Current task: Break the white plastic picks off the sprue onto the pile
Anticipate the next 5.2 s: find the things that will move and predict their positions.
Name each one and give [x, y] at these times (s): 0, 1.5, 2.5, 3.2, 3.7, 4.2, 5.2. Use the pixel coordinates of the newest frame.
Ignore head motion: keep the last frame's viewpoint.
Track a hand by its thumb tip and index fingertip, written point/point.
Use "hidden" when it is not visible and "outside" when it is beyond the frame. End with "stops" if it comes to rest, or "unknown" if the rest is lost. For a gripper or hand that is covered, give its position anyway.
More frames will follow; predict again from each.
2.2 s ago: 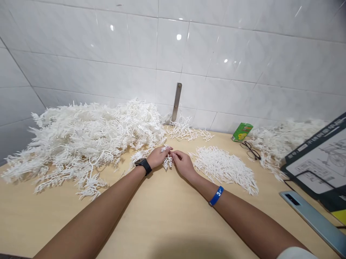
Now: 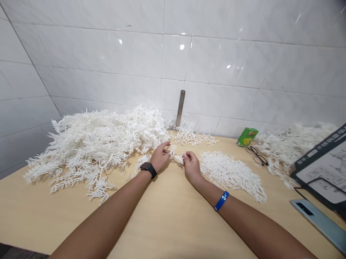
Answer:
white plastic branched sprue: [177, 158] [181, 156] [167, 160] [174, 160] [175, 160] [176, 166] [176, 164]
left hand: [171, 152]/[171, 143] [174, 154]/[175, 155] [165, 140]/[172, 138] [163, 140]/[164, 145] [161, 142]/[164, 143] [177, 154]/[178, 157] [168, 156]/[176, 152]
right hand: [184, 154]/[184, 157] [180, 155]/[181, 157] [175, 159]/[172, 153] [186, 153]/[186, 159] [184, 152]/[184, 156] [179, 156]/[180, 155] [182, 153]/[181, 157]

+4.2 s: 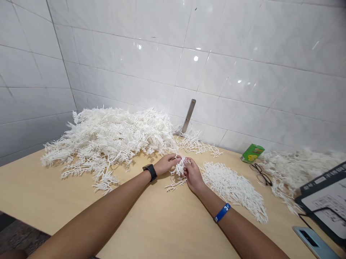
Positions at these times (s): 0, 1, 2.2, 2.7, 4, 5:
white plastic branched sprue: [179, 171] [179, 169] [174, 164] [177, 171] stops
left hand: [181, 160]/[182, 163] [172, 160]/[181, 158] [168, 149]/[172, 146] [180, 156]/[178, 158] [177, 160]/[175, 165] [181, 158]/[180, 152]

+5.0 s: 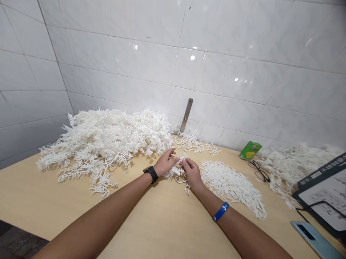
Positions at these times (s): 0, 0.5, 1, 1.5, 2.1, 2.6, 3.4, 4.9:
white plastic branched sprue: [177, 171] [174, 173] [173, 177] [174, 176] [171, 173] [168, 171] [171, 174] [180, 181]
left hand: [180, 158]/[178, 151] [183, 163]/[181, 163] [184, 162]/[178, 164] [176, 158]/[172, 162] [174, 154]/[167, 156] [171, 152]/[167, 158] [175, 154]/[172, 160] [186, 167]/[185, 170]
right hand: [183, 160]/[181, 166] [179, 164]/[180, 169] [179, 165]/[181, 173] [178, 167]/[180, 173] [179, 162]/[177, 168] [181, 160]/[178, 166] [179, 162]/[177, 168] [186, 168]/[187, 175]

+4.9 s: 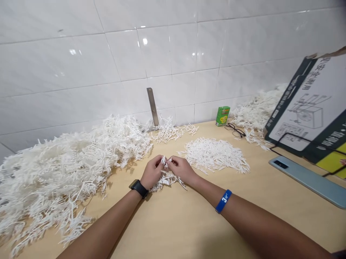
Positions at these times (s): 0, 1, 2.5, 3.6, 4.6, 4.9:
left hand: [167, 161]/[167, 164] [166, 161]/[162, 165] [165, 160]/[162, 161] [166, 160]/[163, 162] [157, 153]/[154, 157] [154, 151]/[154, 157]
right hand: [168, 162]/[171, 168] [167, 164]/[166, 170] [166, 167]/[167, 171] [168, 167]/[170, 170] [180, 155]/[174, 154] [184, 152]/[180, 149]

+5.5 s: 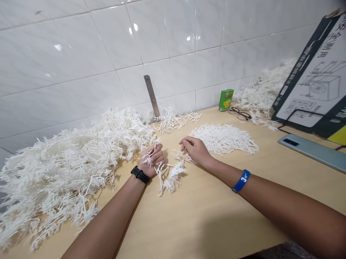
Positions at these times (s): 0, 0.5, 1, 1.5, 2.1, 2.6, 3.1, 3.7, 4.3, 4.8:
white plastic branched sprue: [169, 173] [167, 169] [173, 173] [173, 171] [171, 171] [174, 172] [175, 171] [166, 169] [168, 152] [172, 153]
left hand: [158, 143]/[154, 153] [164, 143]/[166, 150] [179, 151]/[177, 154] [176, 151]/[174, 149] [175, 149]/[174, 154] [179, 156]/[181, 155] [176, 158]/[177, 158] [163, 147]/[164, 147] [173, 154]/[172, 157] [172, 156]/[175, 155]
right hand: [183, 143]/[180, 147] [180, 147]/[177, 148] [177, 147]/[174, 146] [178, 146]/[176, 149] [176, 149]/[173, 146] [178, 147]/[178, 149] [179, 145]/[179, 147] [173, 159]/[177, 160] [182, 148]/[175, 145] [174, 154]/[174, 155]

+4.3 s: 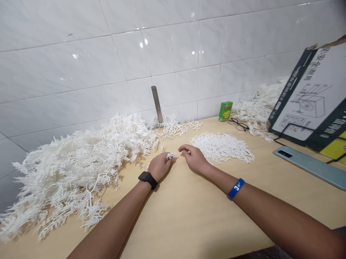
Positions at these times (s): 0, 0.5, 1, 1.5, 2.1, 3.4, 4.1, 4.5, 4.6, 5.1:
white plastic branched sprue: [170, 156] [173, 158] [174, 157] [175, 157] [176, 155] [178, 155] [182, 169] [179, 160] [180, 159] [181, 163]
left hand: [174, 158]/[173, 161] [174, 160]/[176, 159] [174, 158]/[177, 162] [173, 154]/[170, 163] [175, 153]/[171, 162] [176, 159]/[175, 164] [183, 162]/[181, 170] [179, 158]/[178, 165] [179, 158]/[178, 165] [180, 162]/[181, 169]
right hand: [183, 153]/[177, 150] [175, 158]/[175, 159] [178, 158]/[176, 158] [179, 157]/[176, 157] [178, 158]/[177, 159] [175, 159]/[175, 153] [184, 146]/[179, 151] [182, 149]/[178, 145] [179, 151]/[175, 148] [179, 156]/[175, 159]

